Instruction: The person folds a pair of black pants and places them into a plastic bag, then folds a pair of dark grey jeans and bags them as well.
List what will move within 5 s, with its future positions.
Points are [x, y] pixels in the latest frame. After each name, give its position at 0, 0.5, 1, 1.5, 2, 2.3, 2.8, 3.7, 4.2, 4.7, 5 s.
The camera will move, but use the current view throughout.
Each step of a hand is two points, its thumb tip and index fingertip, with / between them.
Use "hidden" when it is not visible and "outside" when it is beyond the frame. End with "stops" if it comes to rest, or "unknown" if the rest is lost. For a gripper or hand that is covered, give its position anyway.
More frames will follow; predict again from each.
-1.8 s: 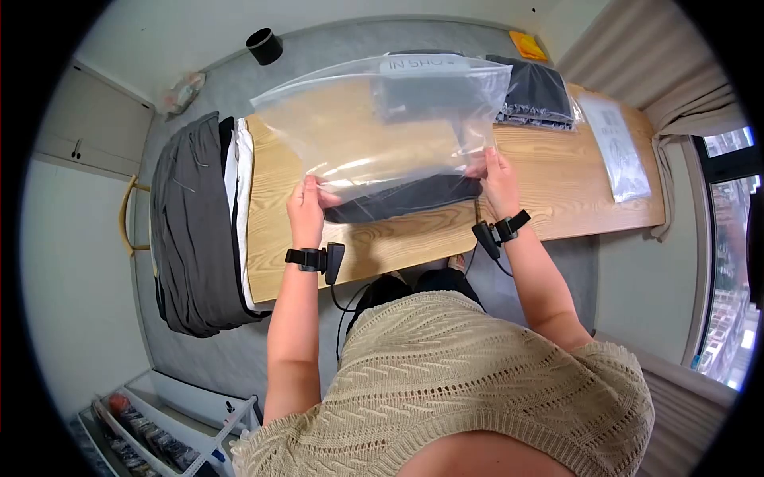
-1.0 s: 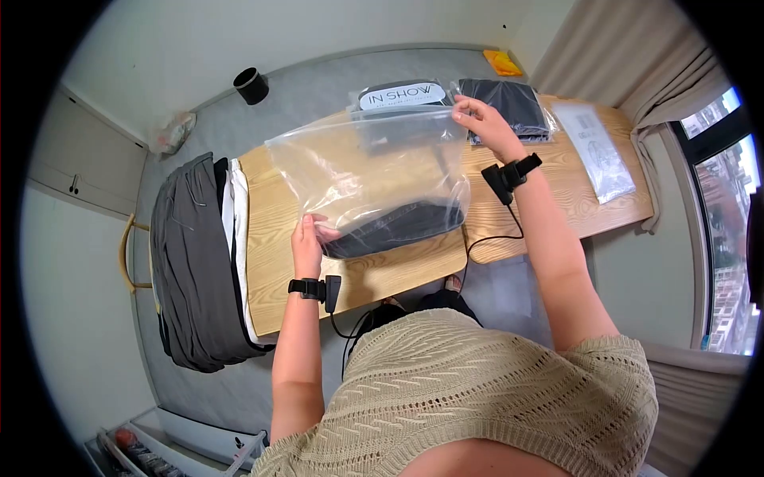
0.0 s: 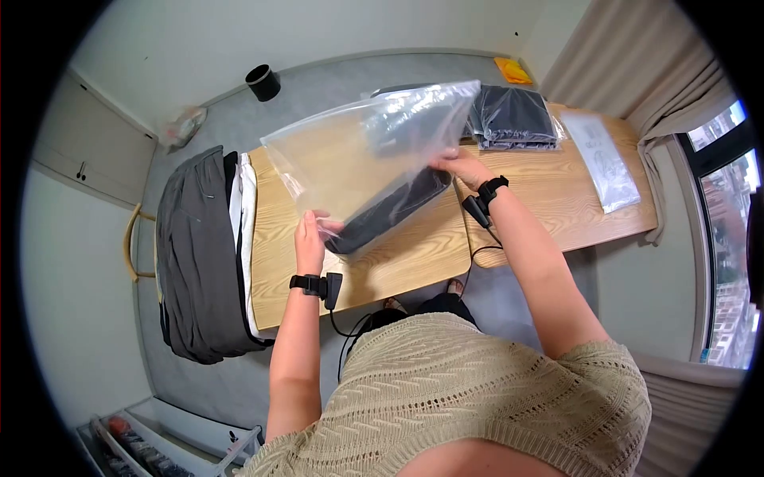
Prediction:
clear plastic bag with folded dark pants: [376, 176] [376, 195] [389, 197] [394, 221] stops
left hand: [306, 209]/[326, 213] [288, 192]/[306, 204] [320, 230]/[340, 238] [335, 241]/[344, 253] [336, 240]/[342, 252] [329, 226]/[326, 223] [387, 235]/[386, 209] [385, 234]/[386, 209] [383, 236]/[383, 210] [373, 234]/[376, 212] [348, 253]/[352, 232]
right hand: [434, 160]/[429, 155] [442, 145]/[435, 165] [461, 200]/[450, 219] [462, 218]/[455, 234] [420, 218]/[425, 203] [396, 221]/[399, 200] [405, 220]/[402, 198] [396, 228]/[392, 208] [396, 223]/[393, 204] [413, 223]/[406, 205] [464, 222]/[464, 203]

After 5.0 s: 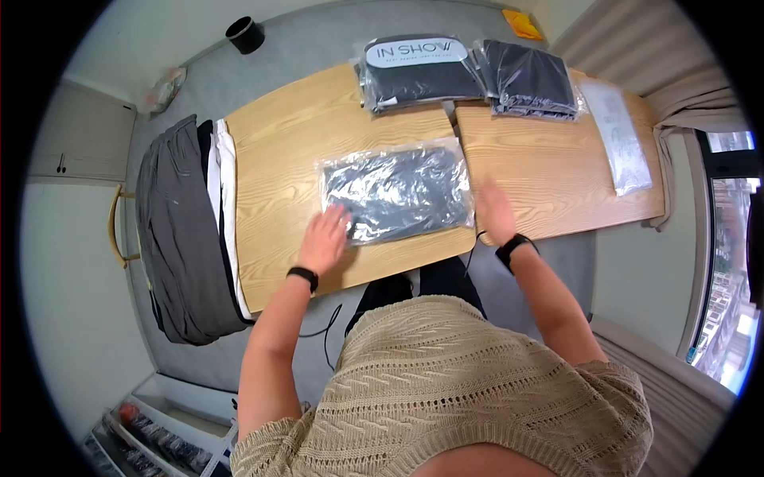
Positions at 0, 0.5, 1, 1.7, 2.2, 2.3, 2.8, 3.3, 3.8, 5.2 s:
clear plastic bag with folded dark pants: [396, 191] [396, 190] [385, 198] [389, 205] [392, 209] [392, 209] [392, 207] [391, 209] [392, 210] [388, 203]
left hand: [341, 233]/[346, 210] [345, 235]/[352, 206] [318, 220]/[307, 197] [330, 227]/[325, 218] [346, 247]/[337, 238] [348, 248]/[338, 236] [349, 244]/[335, 243] [346, 256]/[344, 258] [335, 266]/[324, 267] [380, 220]/[380, 191]
right hand: [472, 198]/[475, 177] [454, 223]/[456, 197] [452, 206]/[458, 168] [451, 198]/[455, 179] [449, 233]/[449, 206] [448, 231]/[450, 203] [446, 226]/[448, 219] [449, 231]/[451, 229] [464, 230]/[471, 221] [399, 206]/[393, 183]

